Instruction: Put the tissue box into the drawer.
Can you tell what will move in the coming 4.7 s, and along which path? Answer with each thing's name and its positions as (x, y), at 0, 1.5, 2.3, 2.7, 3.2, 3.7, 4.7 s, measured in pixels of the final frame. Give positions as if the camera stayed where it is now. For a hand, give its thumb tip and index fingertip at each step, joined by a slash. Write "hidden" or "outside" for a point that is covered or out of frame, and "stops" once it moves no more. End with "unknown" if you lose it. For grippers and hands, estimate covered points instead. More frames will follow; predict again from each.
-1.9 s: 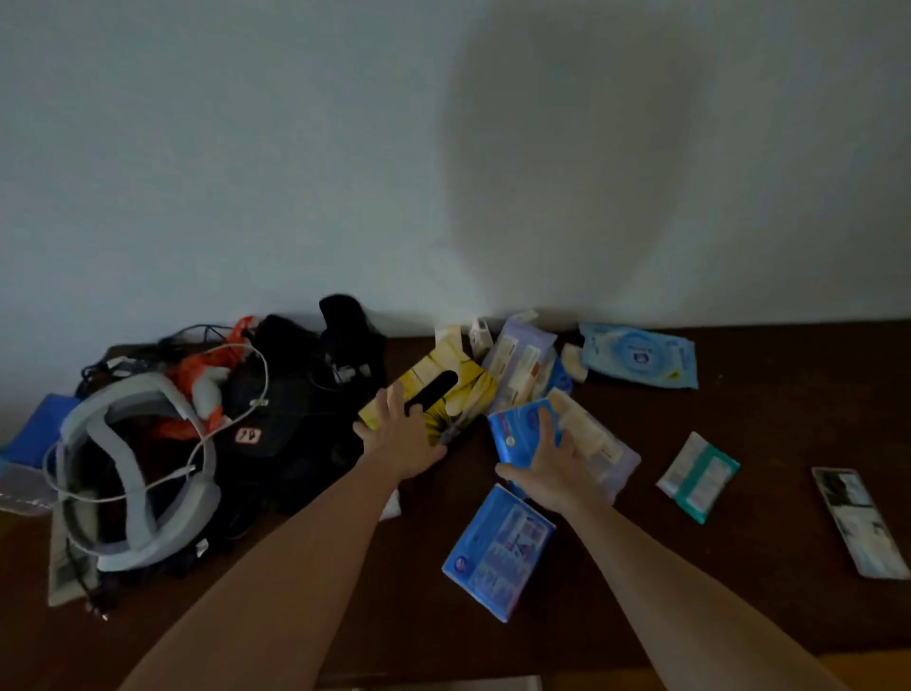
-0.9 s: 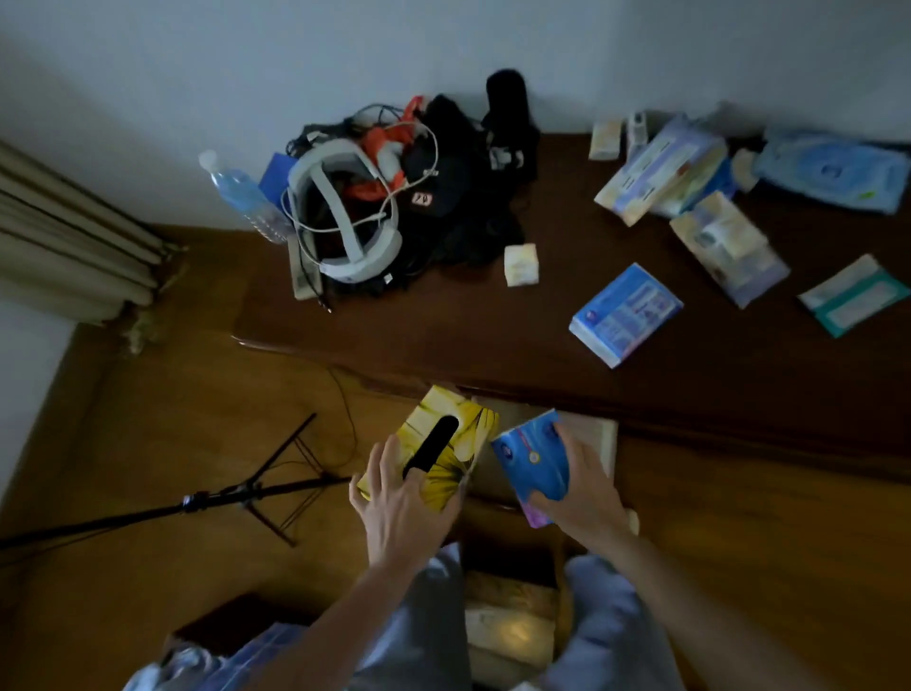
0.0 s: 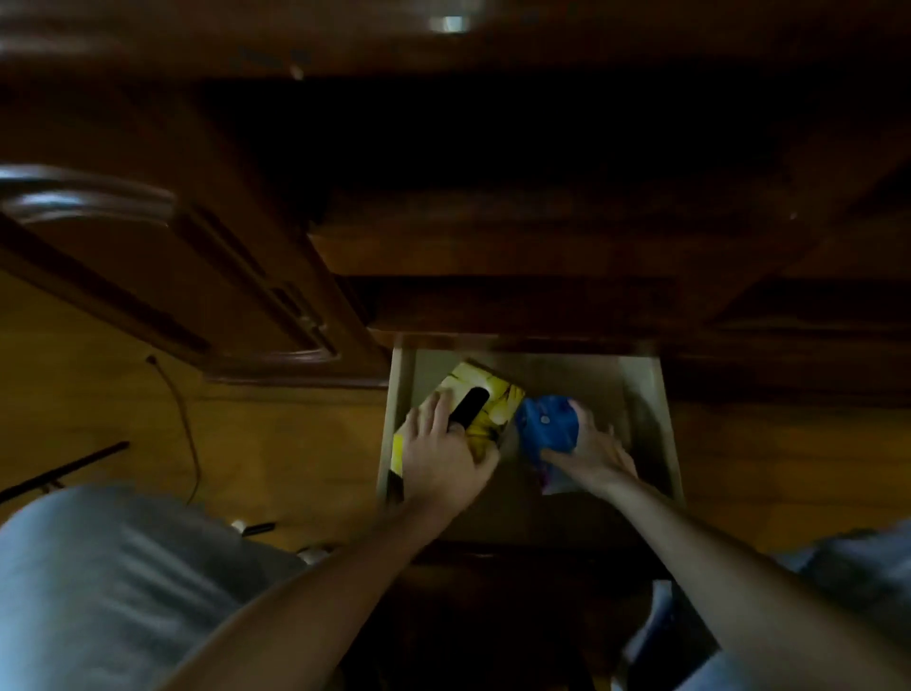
yellow tissue box: (458, 416) (435, 479) (435, 495) stops
blue soft tissue pack: (548, 435) (523, 468) (505, 531) (505, 531) (505, 531) (505, 531) (511, 508)
blue soft tissue pack: outside outside outside outside outside (618, 469) (567, 504)
left hand: (496, 441)/(457, 436) (442, 480)/(433, 436) (440, 303)/(453, 265) outside unknown
right hand: (536, 450)/(573, 399) (500, 439)/(524, 417) (577, 288)/(557, 273) outside outside (603, 435)/(611, 407) (570, 501)/(581, 456)

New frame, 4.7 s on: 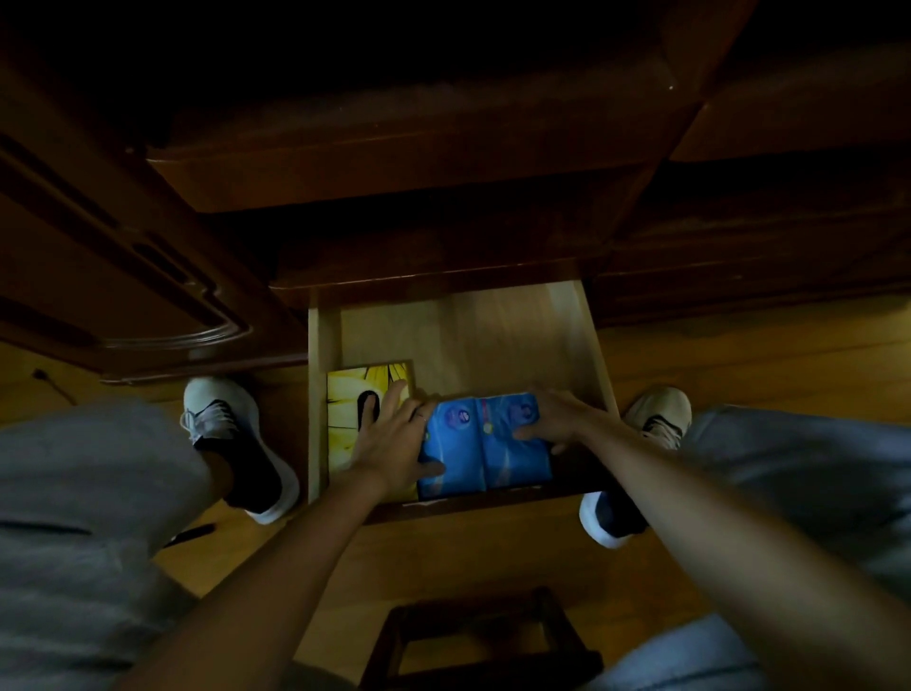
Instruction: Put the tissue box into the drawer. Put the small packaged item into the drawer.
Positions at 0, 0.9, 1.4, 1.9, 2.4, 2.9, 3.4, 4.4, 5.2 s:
cream pocket tissue pack: outside outside outside outside outside (552, 168) (471, 419) (519, 408) (563, 422)
cream pocket tissue pack: outside outside outside outside outside (658, 212) (558, 427) (572, 457) (572, 457)
left hand: (446, 464)/(434, 393) (431, 440)/(436, 378) outside outside outside (544, 229)/(556, 86) (462, 434)/(471, 399) (520, 427)/(516, 373) (484, 460)/(487, 410)
right hand: (515, 436)/(522, 392) (495, 422)/(512, 373) outside outside outside (635, 234)/(705, 181) (549, 449)/(547, 395) (561, 382)/(550, 357) (581, 411)/(575, 396)

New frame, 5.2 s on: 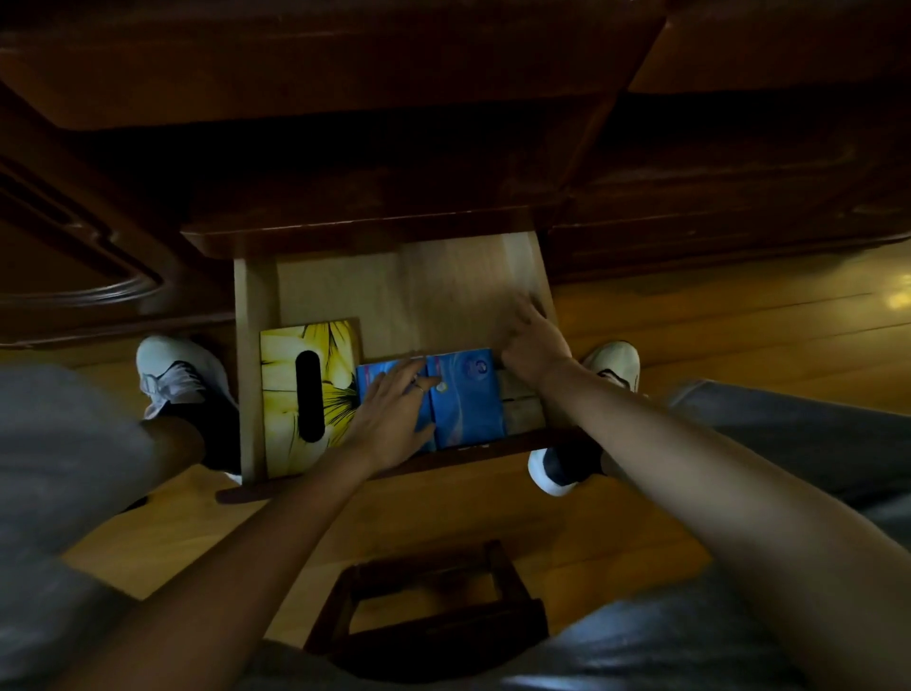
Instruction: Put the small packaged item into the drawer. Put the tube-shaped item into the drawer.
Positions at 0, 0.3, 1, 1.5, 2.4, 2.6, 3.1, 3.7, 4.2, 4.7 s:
left hand: (433, 420)/(436, 369) (429, 421)/(435, 373) (364, 226)/(389, 193) unknown
right hand: (533, 369)/(527, 354) (523, 360)/(523, 361) (601, 147)/(558, 123) unknown

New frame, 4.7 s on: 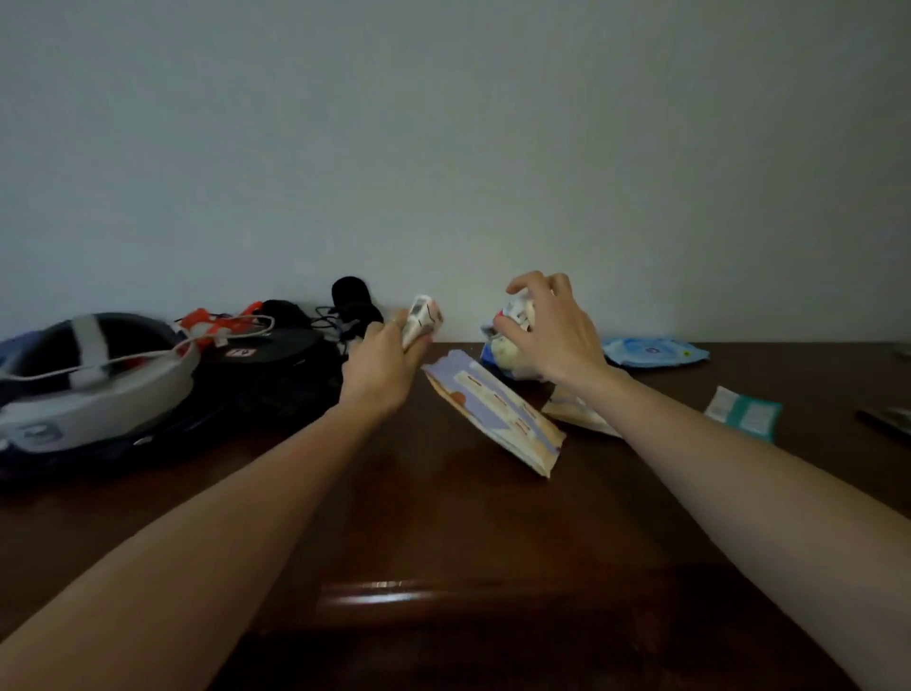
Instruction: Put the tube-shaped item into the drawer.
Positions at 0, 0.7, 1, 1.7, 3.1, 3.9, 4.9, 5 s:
red-and-white pocket tissue pack: (421, 321) outside outside outside outside stops
red-and-white pocket tissue pack: (515, 313) outside outside outside stops
left hand: (428, 335)/(410, 330) outside outside outside outside outside outside outside
right hand: (496, 316)/(508, 291) outside outside outside outside outside outside outside

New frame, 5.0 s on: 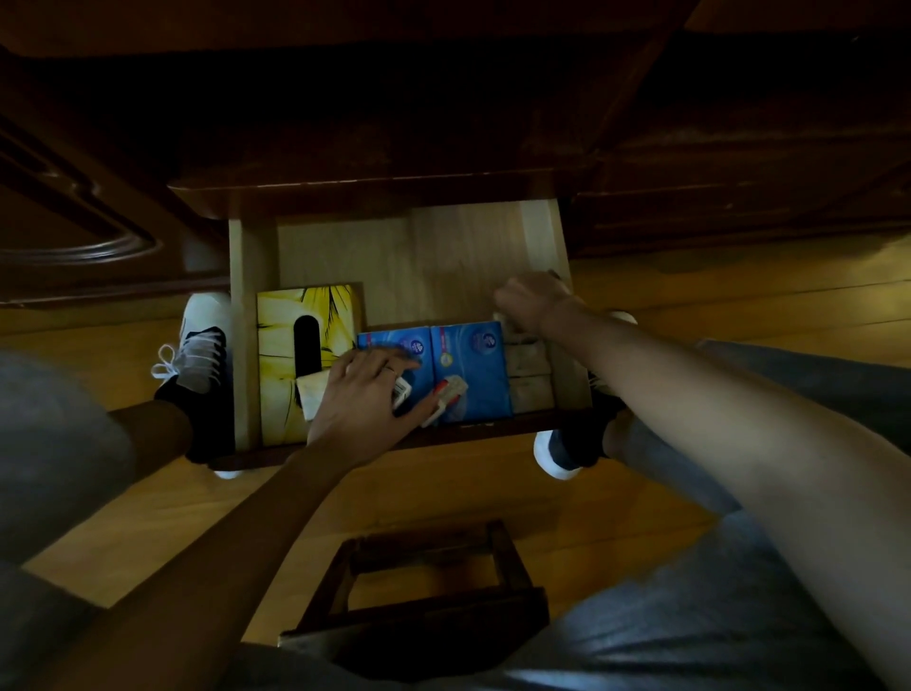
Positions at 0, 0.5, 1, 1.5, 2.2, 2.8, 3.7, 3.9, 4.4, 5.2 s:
cream pocket tissue pack: (313, 395) (305, 397) (302, 400) (296, 407) (331, 396) (361, 387) (424, 372) (451, 359) (509, 305) (511, 323)
red-and-white pocket tissue pack: (400, 390) (391, 387) (387, 395) (382, 403) (382, 403) (483, 286) (525, 366) stops
red-and-white pocket tissue pack: (446, 398) (446, 398) (423, 406) (499, 334) (533, 396) stops
left hand: (434, 390)/(410, 363) (404, 374)/(387, 360) (391, 361)/(378, 369) (379, 356)/(366, 363) (357, 357)/(352, 349) (368, 390)/(365, 356) (417, 372)/(404, 329) (439, 355)/(415, 312) (412, 386)/(408, 342) (407, 386)/(407, 342)
right hand: (522, 310)/(512, 302) (465, 338)/(454, 314) (430, 409)/(431, 383) (505, 328)/(498, 313) (530, 361)/(520, 350) (490, 288)/(490, 268) (481, 314)/(484, 300) (451, 354)/(437, 332) (520, 297)/(520, 282) (519, 313)/(517, 309)

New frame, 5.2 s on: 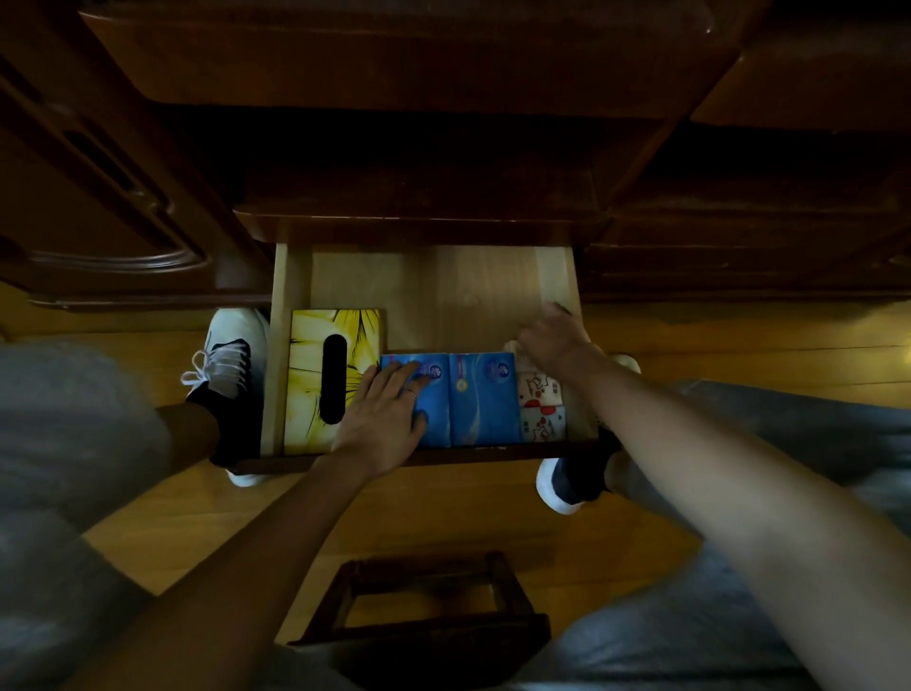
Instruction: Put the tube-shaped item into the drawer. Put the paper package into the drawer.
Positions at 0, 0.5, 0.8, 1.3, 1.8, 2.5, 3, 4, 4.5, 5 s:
red-and-white pocket tissue pack: (539, 389) (539, 389) (539, 389) (541, 397) (532, 403) hidden hidden (548, 413) hidden hidden
left hand: (425, 407)/(427, 367) (424, 410)/(426, 368) (424, 409)/(426, 369) (425, 408)/(426, 368) (425, 408)/(428, 368) (425, 408)/(428, 367) (424, 408)/(427, 368) (415, 304)/(418, 274) unknown
right hand: (532, 348)/(529, 345) (524, 369)/(524, 357) (535, 367)/(532, 359) (531, 394)/(533, 383) (518, 417)/(529, 399) (539, 399)/(532, 392) (520, 408)/(511, 335) (504, 241)/(505, 235) outside outside

